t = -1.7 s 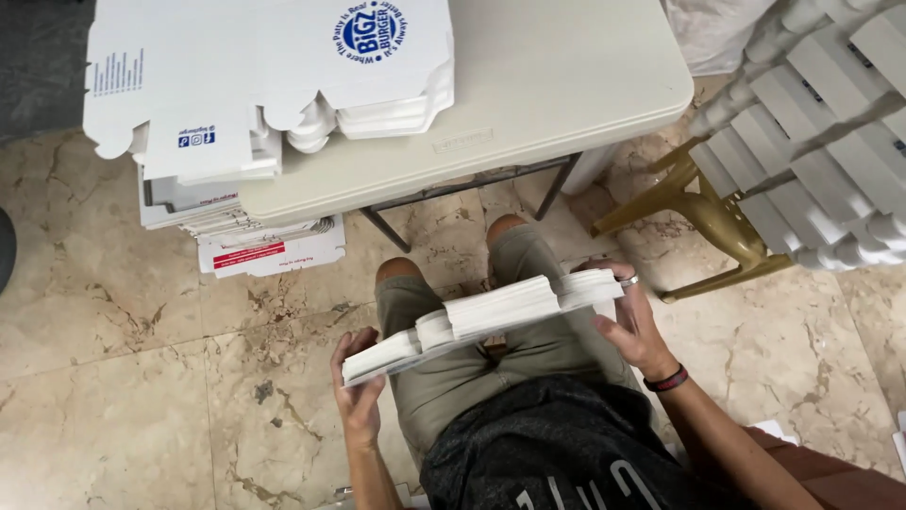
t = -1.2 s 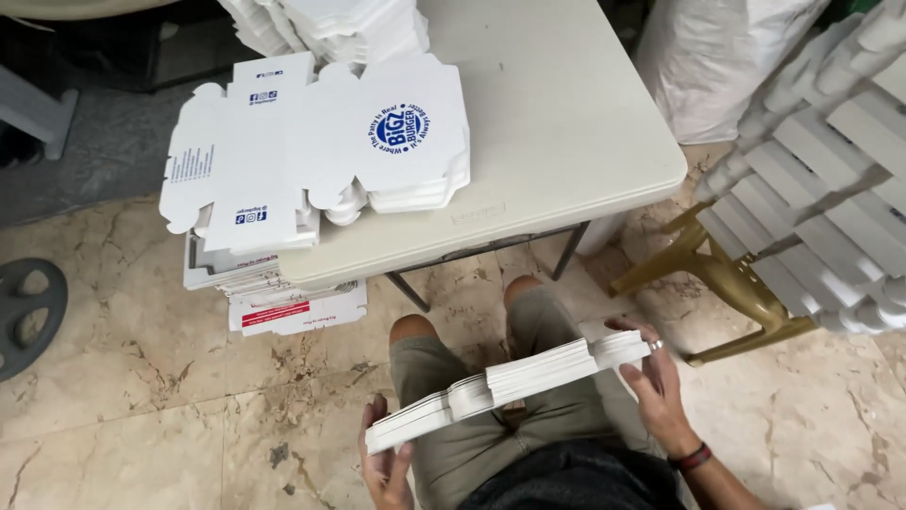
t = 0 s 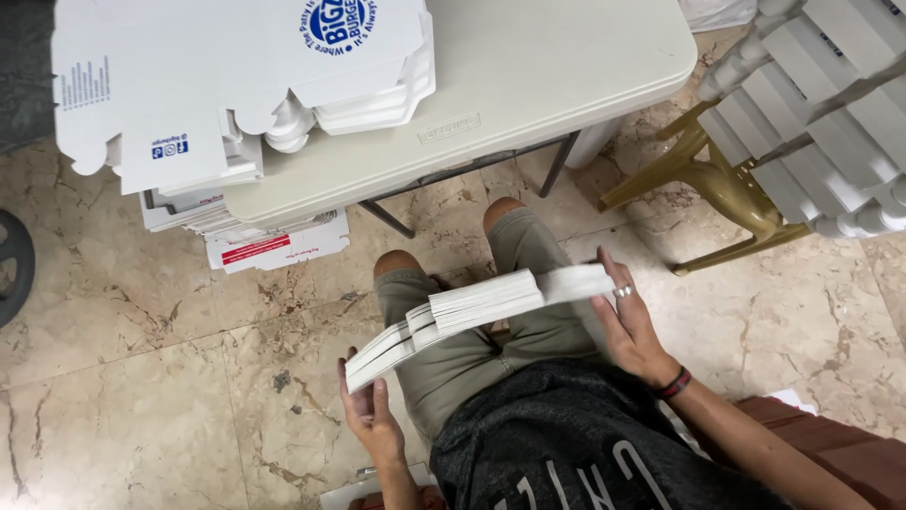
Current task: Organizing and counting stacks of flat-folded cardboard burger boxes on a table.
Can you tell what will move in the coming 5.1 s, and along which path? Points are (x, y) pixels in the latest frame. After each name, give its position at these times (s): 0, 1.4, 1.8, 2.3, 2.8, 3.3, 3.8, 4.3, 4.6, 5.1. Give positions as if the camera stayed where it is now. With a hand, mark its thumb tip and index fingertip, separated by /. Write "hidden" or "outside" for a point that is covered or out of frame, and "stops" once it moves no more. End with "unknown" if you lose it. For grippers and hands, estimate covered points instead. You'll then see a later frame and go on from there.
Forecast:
stack of flat white burger boxes: (474, 309) outside outside outside stops
staggered stack of flat white burger boxes: (248, 71) (248, 71) (248, 71) (248, 71) (243, 68) (206, 68) (215, 66) (221, 70) (254, 67) (259, 48)
left hand: (381, 381)/(337, 364) outside outside outside (35, 79)/(95, 97) (26, 94)/(79, 121) (76, 92)/(51, 96) (55, 78)/(72, 90) (84, 80)/(73, 77) outside/(75, 10)
right hand: (597, 298)/(604, 249) outside outside outside outside outside (341, 40)/outside (313, 21)/outside (355, 38)/(399, 1) (387, 12)/outside

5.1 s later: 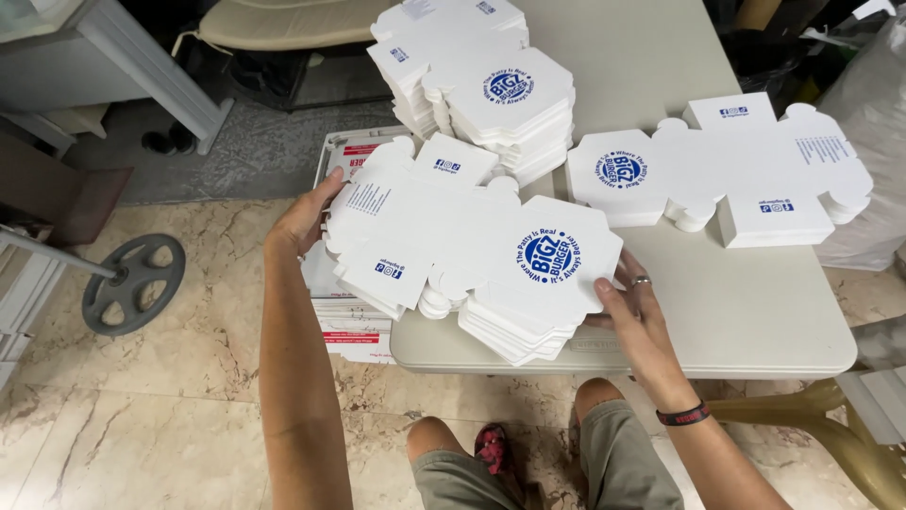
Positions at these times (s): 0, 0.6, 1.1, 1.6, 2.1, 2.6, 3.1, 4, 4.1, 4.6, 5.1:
staggered stack of flat white burger boxes: (464, 238) (460, 245) (460, 245) (460, 245) (460, 245) (456, 250) (450, 261) stops
tall stack of flat white burger boxes: (474, 82) (474, 82) (477, 74) (480, 70) (476, 63) (472, 70) stops
thin bundle of flat white burger boxes: hidden hidden hidden hidden hidden hidden hidden hidden hidden (527, 190) (785, 365)
left hand: (355, 163)/(351, 184) (490, 131)/(434, 76) (531, 153)/(488, 85) (512, 144)/(486, 67) (503, 141)/(479, 59) (397, 190)/(352, 179) (396, 192)/(344, 156) (396, 188)/(360, 167) (394, 182)/(355, 156) (479, 110)/(451, 109) (531, 416)/(423, 358)
right hand: (595, 270)/(623, 251) (617, 252)/(618, 231) (543, 175)/(578, 87) (534, 175)/(570, 101) (523, 173)/(557, 96) (595, 261)/(597, 209) (554, 306)/(564, 260) (558, 304)/(564, 257) (557, 304)/(563, 257) (613, 268)/(810, 69) outside

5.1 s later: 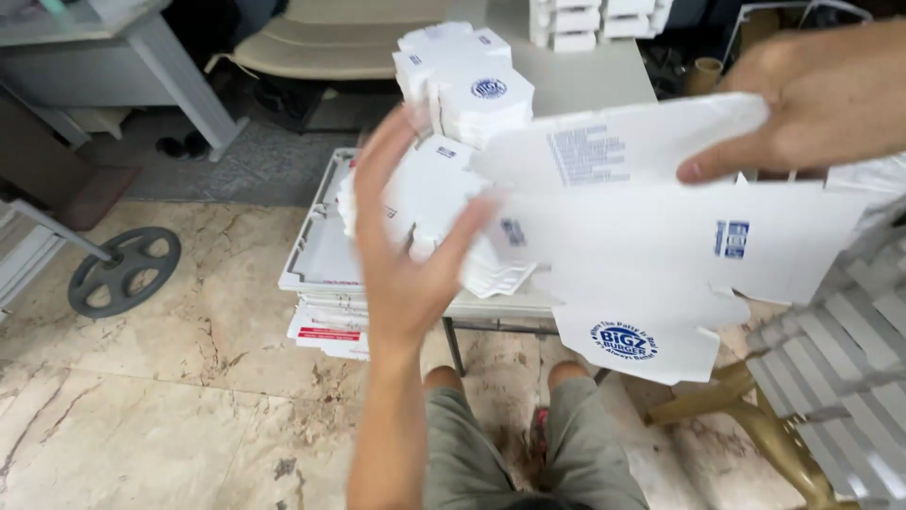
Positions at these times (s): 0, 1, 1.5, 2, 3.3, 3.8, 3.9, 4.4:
thin bundle of flat white burger boxes: (644, 234) (514, 470) (512, 443) (518, 412) (489, 488) (487, 490) (484, 492) (503, 497)
left hand: (481, 214)/(424, 159) (414, 476)/(385, 434) (414, 476)/(397, 464) (445, 477)/(439, 469) (373, 506)/(342, 478) (426, 401)/(438, 444) (425, 405)/(439, 448) (404, 423)/(424, 473)
right hand: (695, 166)/(748, 172) (615, 476)/(614, 435) (614, 454)/(614, 409) (593, 427)/(615, 459) (476, 409)/(498, 405) (501, 428)/(490, 390) (536, 424)/(514, 424) outside/(521, 501)

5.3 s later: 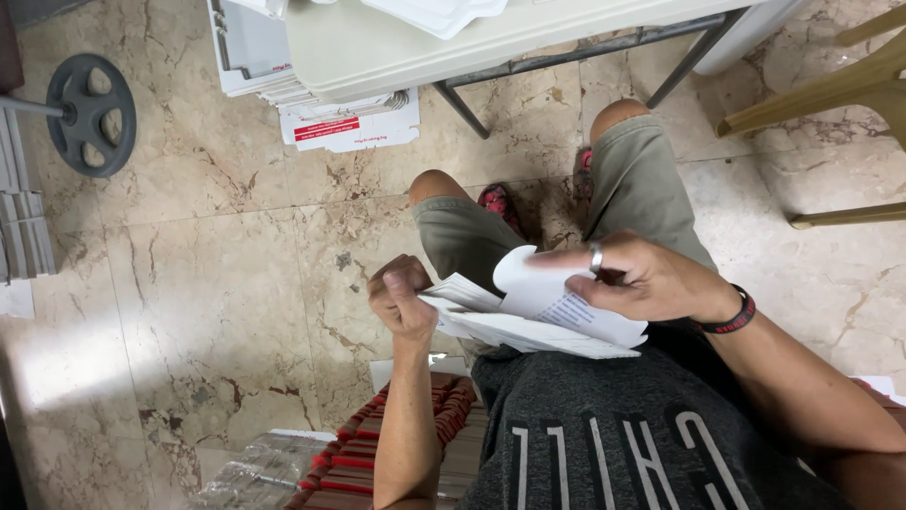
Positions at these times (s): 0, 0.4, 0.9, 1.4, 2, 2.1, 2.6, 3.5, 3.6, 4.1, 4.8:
thin bundle of flat white burger boxes: (538, 305) (533, 306) (538, 302) (540, 298) (542, 292) (533, 282) (535, 258) (526, 252) (525, 242) (533, 241) (564, 243)
thin bundle of flat white burger boxes: hidden hidden hidden hidden (528, 333) (531, 326) (532, 330) outside outside outside outside
left hand: (387, 271)/(427, 307) (398, 265)/(435, 302) (397, 266)/(435, 304) (398, 263)/(435, 302) (398, 264)/(434, 302) (398, 272)/(437, 289) (501, 334)/(494, 257) outside outside (343, 182)/(330, 170) (436, 268)/(435, 247)
right hand: (575, 301)/(527, 278) (568, 340)/(538, 307) (571, 336)/(542, 310) (564, 327)/(546, 312) (558, 298)/(565, 304) (559, 283)/(552, 259) (583, 277)/(563, 261) (597, 207)/(628, 208) (597, 207)/(601, 215) (603, 214)/(611, 227) (702, 242)/(716, 213)

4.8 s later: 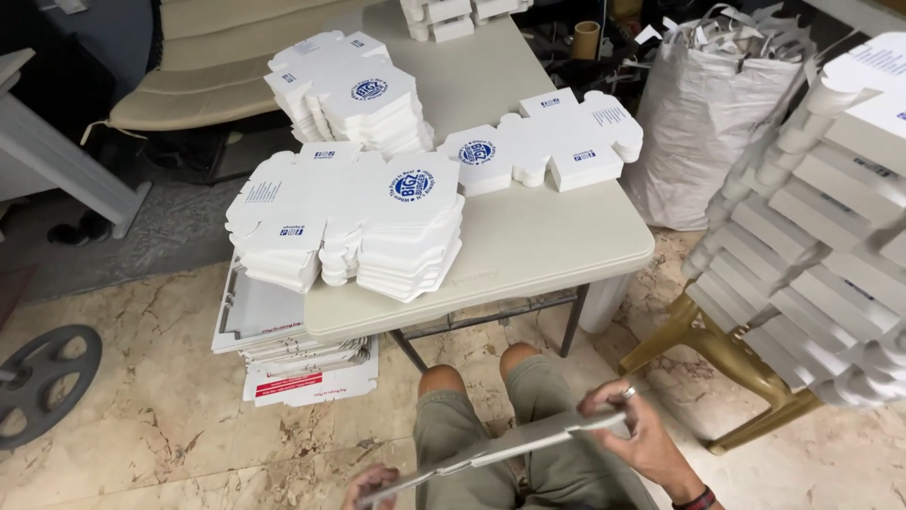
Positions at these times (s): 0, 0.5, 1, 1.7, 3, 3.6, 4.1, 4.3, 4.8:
thin bundle of flat white burger boxes: (498, 450) (485, 441) (572, 181) (538, 141) (551, 131) (545, 139) (546, 137) (548, 135) (548, 147)
left hand: (387, 498)/(387, 477) (382, 491)/(334, 474) (390, 265)/(361, 222) (428, 153)/(416, 131) (502, 171)/(495, 126) (506, 111)/(483, 128) (527, 119)/(498, 124) (530, 110)/(501, 125) (541, 96)/(521, 114)
right hand: (589, 428)/(590, 405) (587, 402)/(579, 377) (731, 155)/(749, 121) (636, 125)/(627, 121) (626, 124)/(651, 140) (608, 185)/(644, 179) (603, 189)/(643, 184) (605, 190)/(642, 183) (632, 172)/(674, 170)

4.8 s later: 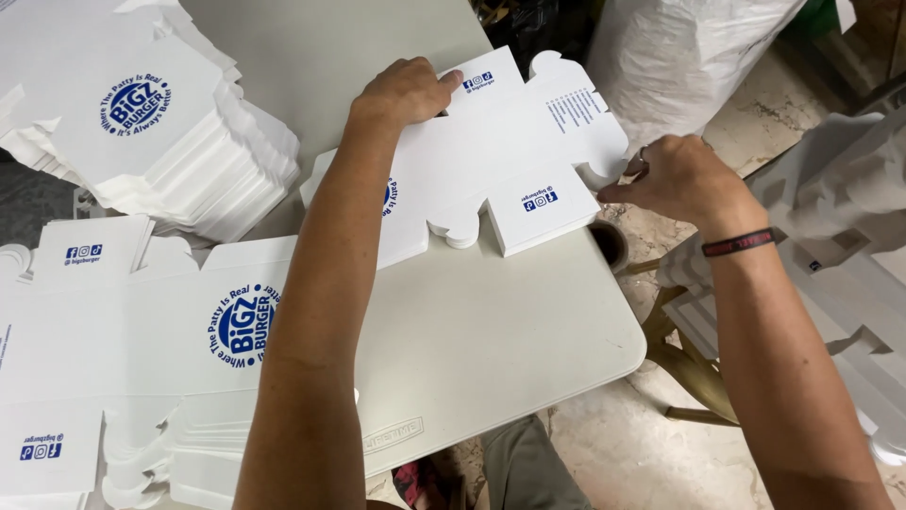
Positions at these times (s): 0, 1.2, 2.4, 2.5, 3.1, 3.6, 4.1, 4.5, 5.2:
bundle of flat white burger boxes: hidden hidden hidden (130, 366) (147, 374) (148, 375) (147, 371) (48, 411) (9, 484)
left hand: (457, 75)/(431, 99) (422, 53)/(393, 39) outside (13, 319)/outside (28, 359)/outside (8, 383)/outside (13, 373)/outside outside outside
right hand: (600, 200)/(661, 201) (631, 189)/(646, 160) (264, 342)/(311, 282) (251, 360)/(290, 304) (260, 373)/(295, 304) (281, 345)/(311, 288) (286, 342)/(318, 284) (272, 378)/(292, 306) (268, 390)/(259, 271)

